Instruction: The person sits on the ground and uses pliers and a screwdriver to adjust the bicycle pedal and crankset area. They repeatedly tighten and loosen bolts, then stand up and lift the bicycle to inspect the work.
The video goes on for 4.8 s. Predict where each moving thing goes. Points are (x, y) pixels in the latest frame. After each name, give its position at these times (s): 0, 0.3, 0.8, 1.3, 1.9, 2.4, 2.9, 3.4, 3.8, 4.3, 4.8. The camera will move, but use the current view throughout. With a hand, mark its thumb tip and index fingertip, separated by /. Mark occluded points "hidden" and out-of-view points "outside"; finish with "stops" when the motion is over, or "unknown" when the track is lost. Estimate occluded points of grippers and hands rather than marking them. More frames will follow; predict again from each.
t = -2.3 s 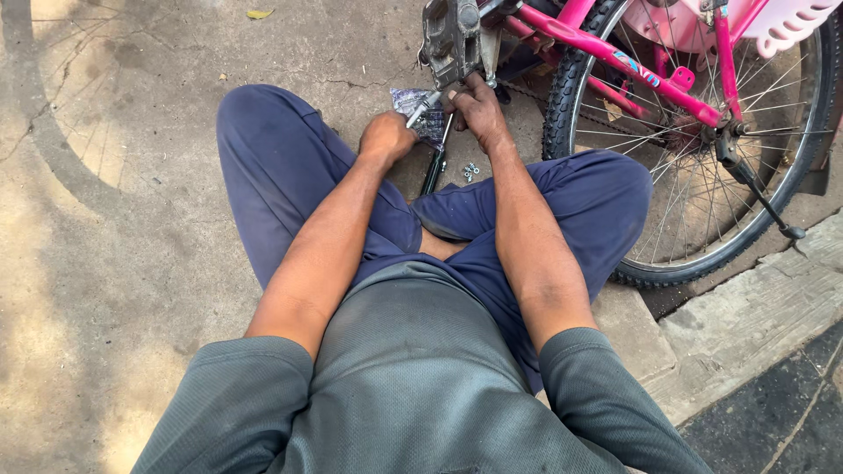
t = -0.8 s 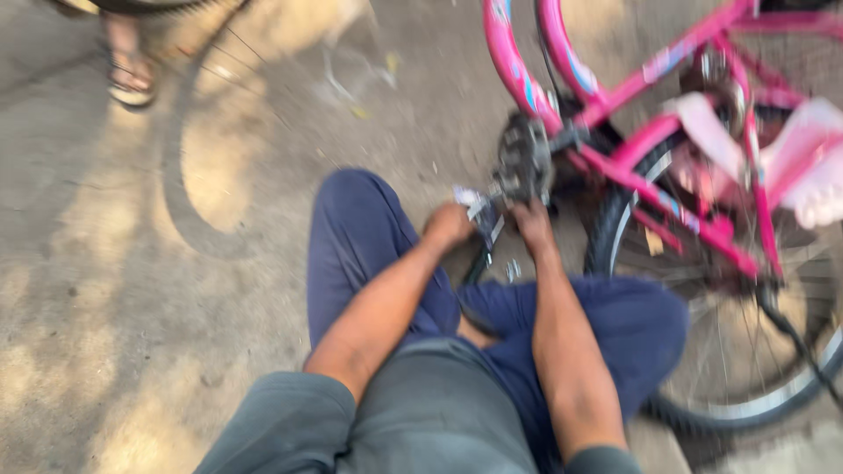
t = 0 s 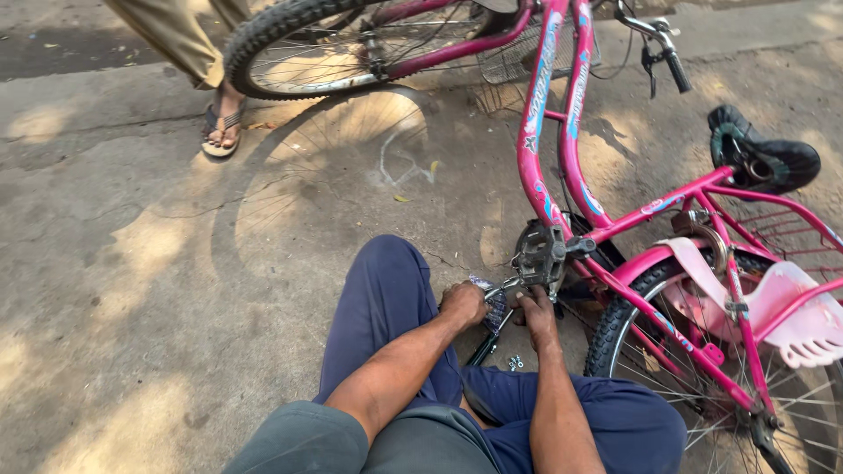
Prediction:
steel pliers: (498, 291) (498, 292) (499, 294) (497, 295) (474, 282) (480, 295) (494, 297) (490, 292) (482, 289) (492, 294) (488, 314)
left hand: (488, 309)/(476, 300) (487, 312)/(480, 306) (493, 314)/(483, 305) (499, 311)/(490, 301) (492, 292)/(484, 295) (500, 298)/(489, 305) (506, 303)/(502, 309) (504, 303)/(498, 304) (501, 304)/(494, 303) (491, 315)/(487, 316) (488, 333)/(489, 333)
right hand: (519, 293)/(520, 283) (520, 290)/(524, 276) (521, 288)/(523, 272) (519, 286)/(522, 271) (521, 290)/(521, 283) (518, 294)/(520, 293) (517, 297)/(525, 281) (516, 289)/(527, 271) (516, 288)/(525, 271) (516, 284)/(530, 268) (521, 308)/(521, 292)

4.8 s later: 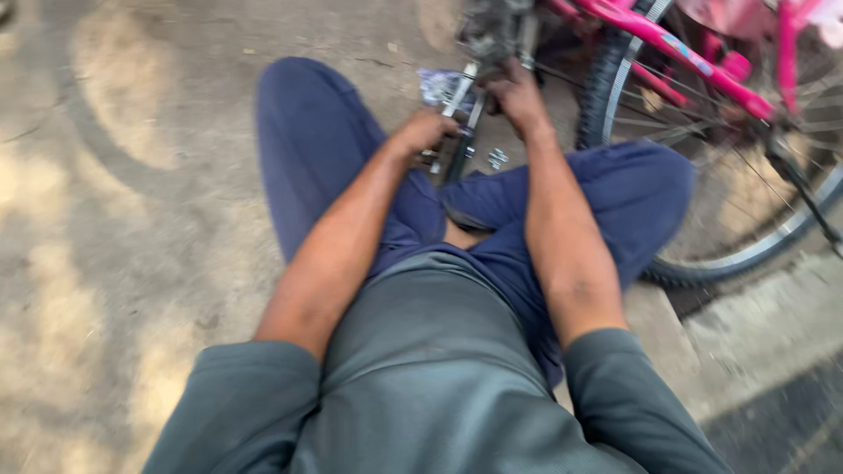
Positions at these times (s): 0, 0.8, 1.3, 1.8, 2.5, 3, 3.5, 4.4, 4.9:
left hand: (457, 129)/(459, 127) (450, 136)/(459, 132) (450, 128)/(457, 120) (443, 137)/(444, 129) (445, 134)/(457, 126) (440, 135)/(438, 129) (443, 133)/(452, 127) (439, 131)/(438, 122) (445, 135)/(453, 125)

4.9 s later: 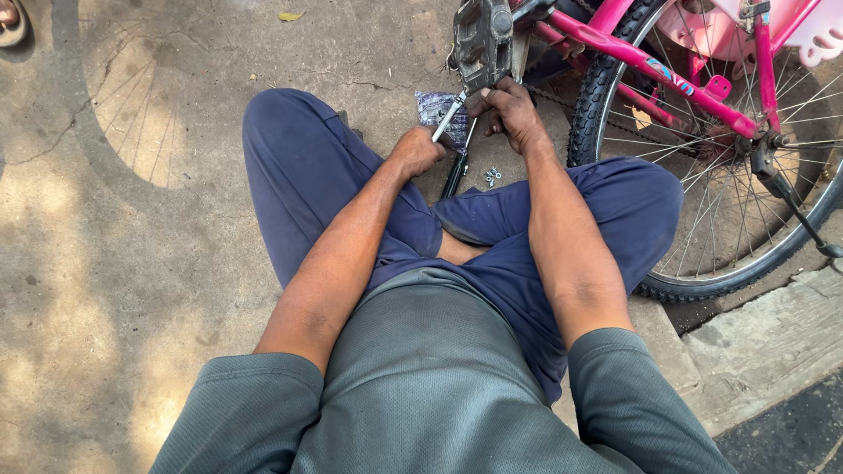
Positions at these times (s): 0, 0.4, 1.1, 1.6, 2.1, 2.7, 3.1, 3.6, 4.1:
steel pliers: (444, 124) (441, 107) (445, 122) (449, 110) (445, 97) (446, 110) (450, 113) (447, 119) (443, 120)
left hand: (441, 153)/(448, 143) (423, 137)/(422, 128) (431, 150)/(431, 145) (444, 139)/(437, 133) (429, 129)/(429, 121) (430, 143)/(433, 133) (430, 146)/(433, 136) (437, 147)/(431, 138) (440, 154)/(446, 142)
right hand: (486, 92)/(481, 92) (487, 91)/(482, 92) (487, 94)/(483, 95) (486, 86)/(480, 91) (487, 82)/(481, 82) stops

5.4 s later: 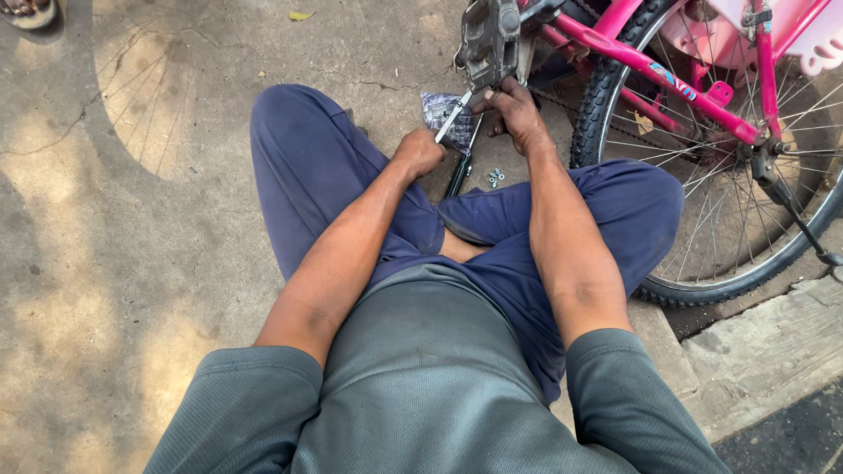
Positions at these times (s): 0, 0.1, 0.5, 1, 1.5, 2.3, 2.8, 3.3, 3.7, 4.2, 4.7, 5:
steel pliers: (448, 122) (448, 122) (448, 125) (449, 121) (448, 121) (444, 109) (448, 121) (455, 100) (450, 103) (455, 104) (451, 112) (444, 121)
left hand: (438, 151)/(440, 142) (440, 153)/(441, 142) (440, 154)/(442, 139) (439, 152)/(446, 141) (439, 148)/(437, 141) (426, 140)/(426, 133) (439, 148)/(435, 145) (451, 130)/(444, 125) (435, 129)/(431, 124) (456, 135)/(450, 134) (450, 143)/(445, 139) (442, 152)/(449, 150)
right hand: (489, 92)/(484, 90) (489, 93)/(484, 90) (488, 94)/(483, 88) (489, 93)/(485, 90) (486, 97)/(482, 88) (488, 96)/(483, 85) (485, 93)/(486, 90) (483, 74)/(478, 63) (481, 75)/(478, 61) (484, 76)/(481, 65) (478, 82)/(475, 72) (485, 98)/(479, 81)

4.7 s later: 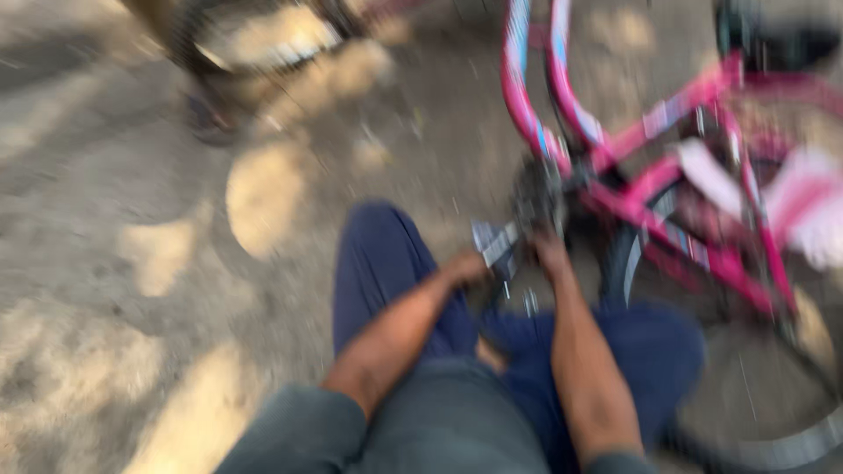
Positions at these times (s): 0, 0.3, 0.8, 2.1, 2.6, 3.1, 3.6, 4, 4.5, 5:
steel pliers: (497, 248) (486, 255) (487, 256) (454, 240) stops
green-handled screwdriver: (499, 290) (499, 290) (499, 290) (502, 287) (507, 279) (561, 272) (553, 243) (553, 237) (566, 238) (553, 237)
left hand: (492, 273)/(488, 269) (484, 279)/(490, 278) (483, 279)/(492, 276) (475, 242)/(475, 250) (487, 238)/(477, 227) (556, 261)/(550, 247) (555, 256)/(552, 248) (550, 245)/(552, 249) stops
right hand: (523, 228)/(520, 221) (527, 241)/(523, 228) (527, 243)/(525, 231) (486, 288)/(512, 293) (509, 272)/(507, 283) (575, 307)/(589, 293) (574, 297)/(576, 270) (579, 285)/(571, 262) (589, 260)/(595, 262) (577, 280)/(577, 270)

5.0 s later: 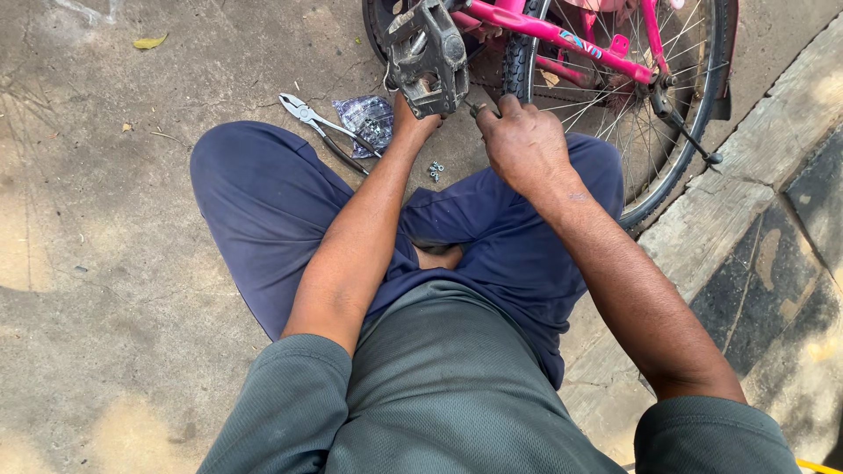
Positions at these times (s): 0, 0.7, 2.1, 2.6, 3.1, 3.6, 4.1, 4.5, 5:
green-handled screwdriver: (479, 112) (478, 114) (439, 173) (439, 181) (437, 179) (442, 187) (453, 180) (464, 173) (683, 163)
left hand: (440, 90)/(444, 88) (445, 95)/(442, 87) (335, 34)/(342, 46) (446, 196)/(455, 178) (410, 91)/outside (362, 77)/(373, 82) (491, 200)/(492, 182) (197, 179)/(156, 159) (190, 250)/(180, 240)
right hand: (495, 133)/(492, 121) (485, 140)/(490, 121) (449, 190)/(452, 176) (448, 186)/(446, 175) (447, 194)/(449, 177) (451, 202)/(452, 184) (456, 200)/(456, 190) (488, 180)/(478, 162) (720, 180)/(689, 145)

